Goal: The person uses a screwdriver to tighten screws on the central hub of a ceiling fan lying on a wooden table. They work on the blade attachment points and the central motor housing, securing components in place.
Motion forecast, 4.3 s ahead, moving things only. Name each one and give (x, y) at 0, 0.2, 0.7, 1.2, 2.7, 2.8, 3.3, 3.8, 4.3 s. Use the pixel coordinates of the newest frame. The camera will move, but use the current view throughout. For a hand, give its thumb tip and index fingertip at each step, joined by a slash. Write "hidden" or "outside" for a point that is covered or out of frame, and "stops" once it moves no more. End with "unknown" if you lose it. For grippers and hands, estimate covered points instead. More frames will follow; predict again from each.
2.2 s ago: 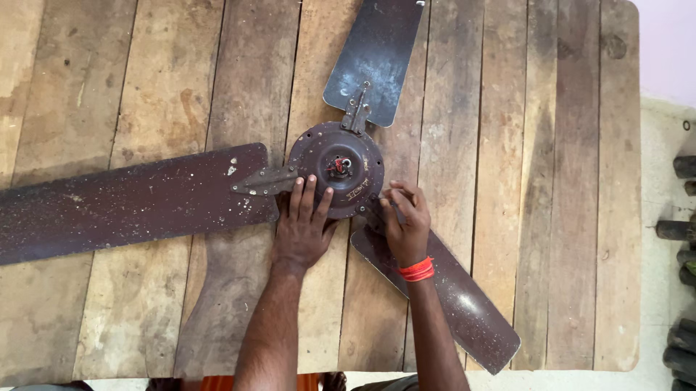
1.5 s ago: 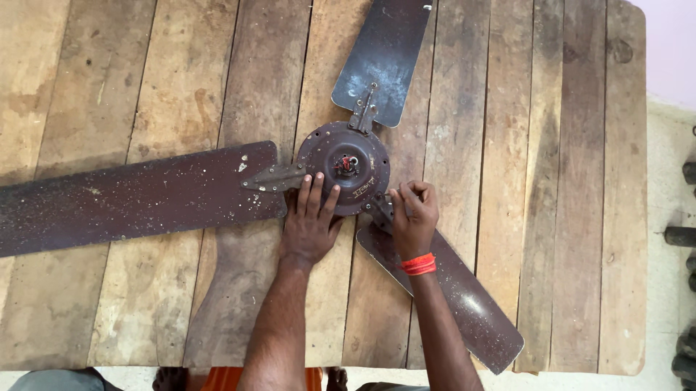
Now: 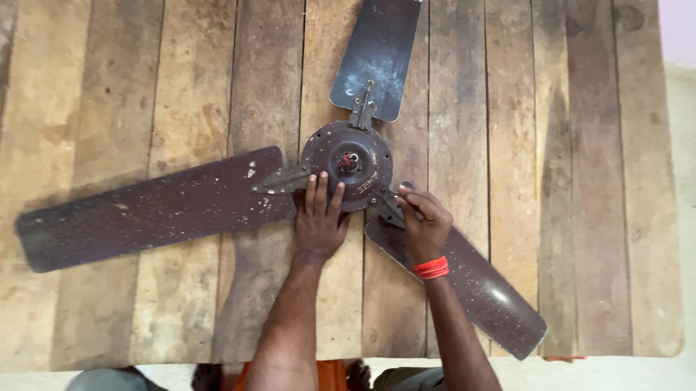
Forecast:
small metal screwdriver: (398, 195) (389, 197) (387, 199) (384, 200) (383, 198) (382, 195) (382, 201) stops
right hand: (401, 198)/(403, 194) (393, 201)/(395, 192) (390, 202)/(397, 194) (383, 205)/(388, 196) (380, 205)/(383, 194) (379, 204)/(381, 194) (376, 204)/(386, 198) (374, 205)/(374, 196) (373, 202)/(383, 201)

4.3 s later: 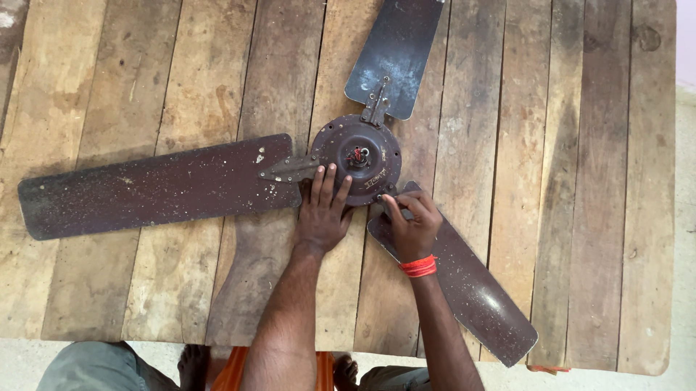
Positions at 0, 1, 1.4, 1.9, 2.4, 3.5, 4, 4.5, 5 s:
small metal screwdriver: (390, 199) (384, 197) (406, 190) (406, 188) (403, 190) (402, 190) (406, 187) (400, 185) (438, 191)
right hand: (386, 198)/(396, 197) (383, 202)/(383, 196) (416, 190)/(416, 185) (410, 190)/(410, 186) (407, 190)/(406, 187) (405, 191)/(408, 187) (412, 189)/(415, 183) (403, 193)/(408, 186) (428, 189)/(437, 181)

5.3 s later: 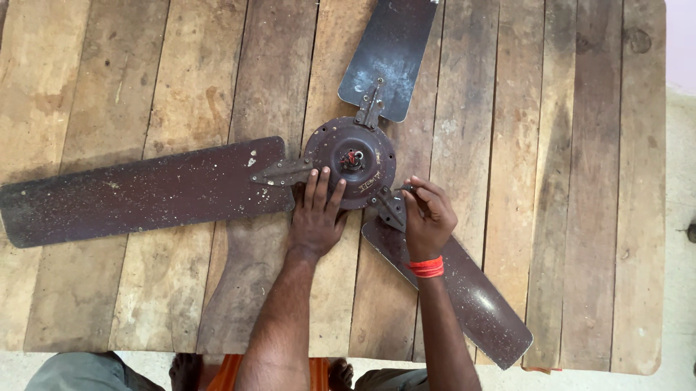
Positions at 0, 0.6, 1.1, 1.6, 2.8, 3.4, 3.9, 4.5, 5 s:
small metal screwdriver: (409, 190) (397, 189) (393, 191) (398, 186) (370, 160) (372, 159) (368, 160) (374, 161) (376, 167)
right hand: (408, 192)/(413, 189) (396, 192)/(403, 188) (394, 192)/(396, 190) (398, 190)/(403, 188) (376, 163)/(375, 156) (378, 162)/(376, 156) (371, 161)/(372, 154) (371, 155)/(376, 153) (383, 168)/(381, 170)

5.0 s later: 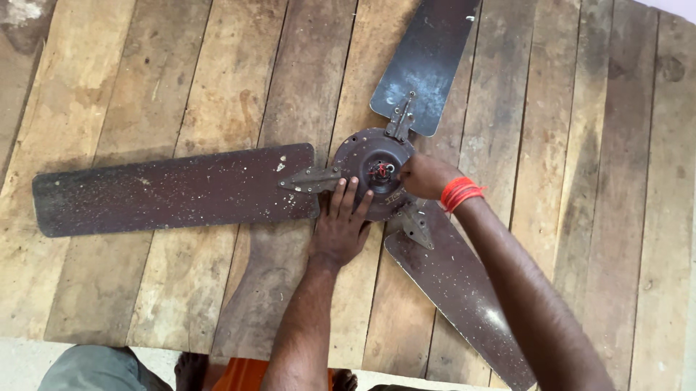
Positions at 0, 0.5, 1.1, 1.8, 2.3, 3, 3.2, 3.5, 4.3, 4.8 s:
small metal screwdriver: (398, 177) (395, 179) (399, 176) (394, 174) (399, 193) (395, 187) (393, 193) (393, 183) stops
right hand: (405, 179)/(403, 181) (407, 182)/(403, 188) (408, 178)/(401, 176) (410, 176)/(406, 175) (398, 193)/(398, 180) (390, 196)/(393, 185) (398, 190)/(391, 190) (396, 180)/(391, 183) (388, 179)/(395, 175) (390, 176)/(397, 176)

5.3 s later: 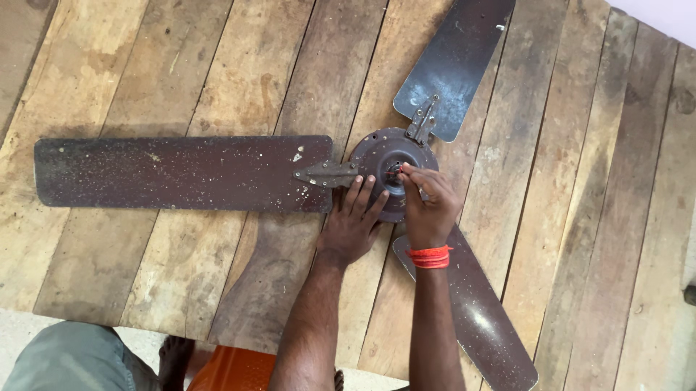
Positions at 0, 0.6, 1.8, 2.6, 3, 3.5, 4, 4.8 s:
small metal screwdriver: (403, 174) (401, 170) (401, 168) (400, 170) (394, 168) (392, 166) (396, 159) (393, 159)
left hand: (382, 226)/(385, 190) (382, 224)/(386, 189) (383, 221)/(381, 184) (389, 172)/(396, 165) (393, 172)/(394, 165) (394, 170)/(394, 160) (393, 171)/(390, 162) (392, 170)/(392, 157)
right hand: (403, 176)/(406, 171) (395, 168)/(411, 163) (401, 173)/(405, 164) (407, 178)/(411, 172) (399, 177)/(400, 168) (389, 198)/(400, 194) (400, 164)/(401, 162) (408, 167)/(397, 159)

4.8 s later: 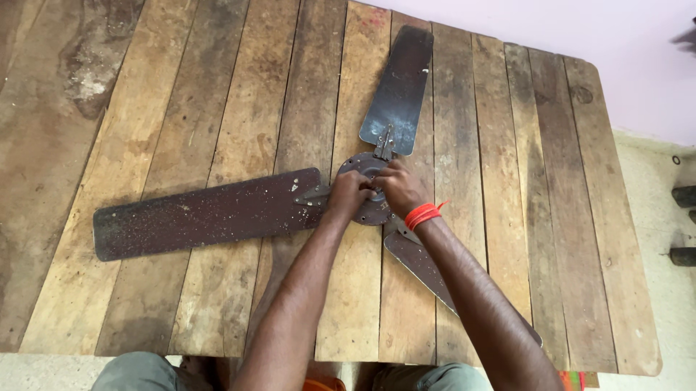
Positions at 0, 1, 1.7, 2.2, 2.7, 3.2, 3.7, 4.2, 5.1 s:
small metal screwdriver: (372, 185) (370, 185) (364, 190) (365, 188) (364, 195) (364, 199) (367, 197) (367, 199) (365, 191)
left hand: (375, 195)/(373, 185) (370, 190)/(369, 184) (359, 188)/(363, 183) (368, 194)/(369, 184) (368, 195)/(362, 196) (365, 201)/(364, 193) (372, 198)/(361, 198) (363, 201)/(366, 195) (364, 200)/(363, 192)
right hand: (384, 186)/(374, 183) (377, 183)/(376, 177) (377, 209)/(390, 197) (339, 239)/(362, 219) (333, 242)/(363, 215) (333, 243)/(362, 215) (333, 244)/(362, 217) (333, 246)/(362, 219) (336, 245)/(358, 225)

